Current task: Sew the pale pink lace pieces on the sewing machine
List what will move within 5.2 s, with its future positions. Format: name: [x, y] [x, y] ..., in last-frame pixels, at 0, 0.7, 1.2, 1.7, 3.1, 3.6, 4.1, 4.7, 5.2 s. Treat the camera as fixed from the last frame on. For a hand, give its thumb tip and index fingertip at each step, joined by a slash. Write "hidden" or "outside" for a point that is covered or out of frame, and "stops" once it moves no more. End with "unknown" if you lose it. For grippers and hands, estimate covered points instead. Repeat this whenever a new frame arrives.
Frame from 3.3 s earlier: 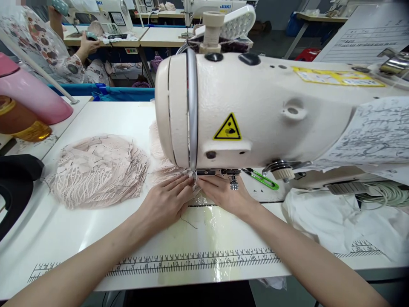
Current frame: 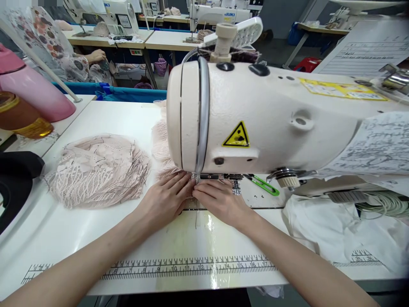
pale pink lace piece: [174, 169] [171, 167] [171, 166] [171, 167] [169, 163] [164, 150] [158, 131] stops
pale pink lace piece: [96, 172] [96, 172] [96, 172] [96, 172] [96, 172] [96, 172] [104, 171] [111, 169] [192, 212]
right hand: [204, 191]/[194, 195] [207, 187]/[201, 185] [210, 186]/[197, 180] [206, 192]/[198, 185] [206, 190]/[201, 177] [209, 188]/[205, 178] unknown

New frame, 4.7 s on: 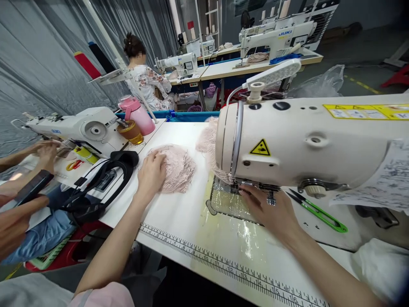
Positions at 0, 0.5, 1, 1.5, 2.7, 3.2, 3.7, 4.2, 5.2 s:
pale pink lace piece: [173, 167] [227, 211] [223, 210] [217, 201] stops
left hand: [163, 164]/[166, 158] [225, 239]/[238, 243] [227, 213]/[233, 213] [226, 202]/[234, 190] stops
right hand: [243, 193]/[241, 187] [247, 191]/[242, 189] [248, 202]/[237, 203] [248, 198]/[238, 197] [247, 198]/[238, 194] [249, 199]/[239, 188] [250, 201]/[239, 193] [243, 191]/[241, 181] [242, 192]/[242, 179]

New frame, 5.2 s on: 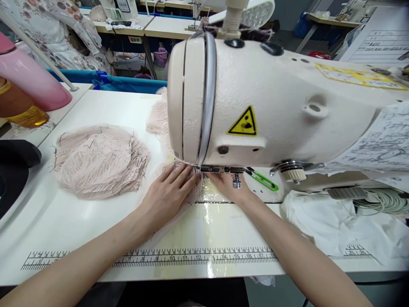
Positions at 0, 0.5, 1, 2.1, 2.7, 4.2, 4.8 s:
pale pink lace piece: [180, 192] [183, 189] [182, 190] [180, 190] [172, 194] [180, 185] [181, 183]
left hand: [187, 188]/[199, 174] [188, 189]/[198, 173] [189, 188]/[199, 174] [188, 189]/[199, 174] [151, 235]/[152, 228] [190, 196]/[198, 177] [182, 192]/[197, 175]

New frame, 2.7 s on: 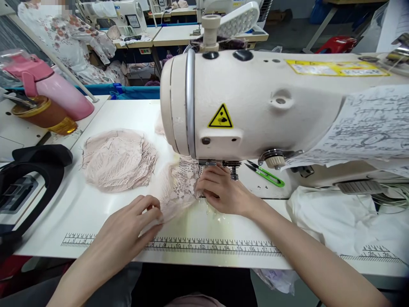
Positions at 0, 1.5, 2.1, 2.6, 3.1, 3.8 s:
pale pink lace piece: [178, 188] [185, 180] [187, 179] [186, 176] [187, 174] [185, 172]
left hand: [159, 223]/[160, 218] [194, 191]/[202, 173] [187, 187]/[201, 172] [196, 186]/[201, 172] [190, 186]/[202, 174] [189, 183]/[198, 170]

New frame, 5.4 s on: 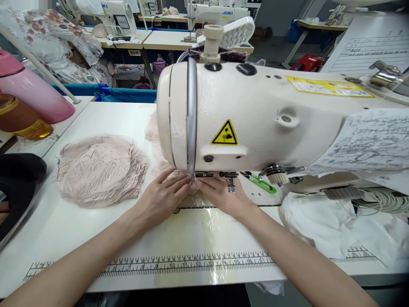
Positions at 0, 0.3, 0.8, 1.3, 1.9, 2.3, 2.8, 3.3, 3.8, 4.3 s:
pale pink lace piece: [174, 172] [173, 173] [175, 175] [176, 177] [174, 183] [173, 183] [171, 179] [173, 176] [171, 170] [169, 167]
left hand: [185, 190]/[191, 187] [184, 188]/[188, 187] [181, 195]/[180, 199] [184, 195]/[178, 203] [185, 206]/[195, 182] [183, 205]/[195, 181] [189, 203]/[197, 182] [191, 201]/[198, 181] [189, 196]/[197, 190] [187, 193]/[190, 189]
right hand: [207, 187]/[196, 185] [204, 186]/[197, 188] [193, 201]/[192, 201] [188, 207]/[188, 210] [192, 205]/[189, 209] [190, 204]/[190, 209] [196, 200]/[197, 205] [201, 195]/[200, 195] [202, 193]/[198, 192] [200, 191]/[194, 196]

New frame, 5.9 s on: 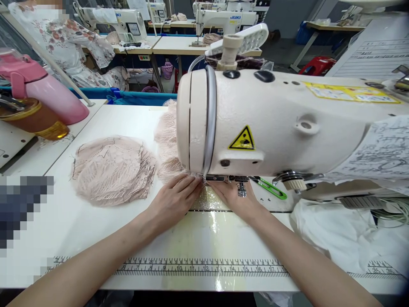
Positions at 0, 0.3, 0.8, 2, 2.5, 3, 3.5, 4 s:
pale pink lace piece: [113, 171] [113, 171] [113, 171] [113, 171] [117, 170] [9, 152] [187, 225] [195, 222]
left hand: [194, 193]/[202, 184] [196, 193]/[202, 181] [196, 192]/[201, 182] [198, 191]/[201, 177] [126, 165]/[126, 170] outside [190, 184]/[184, 189] [197, 203]/[197, 199]
right hand: [213, 190]/[207, 181] [207, 194]/[203, 184] [204, 197]/[200, 183] [213, 184]/[209, 177] [214, 181]/[211, 180] [212, 181]/[210, 179] [221, 177]/[216, 179] [217, 185]/[210, 183]

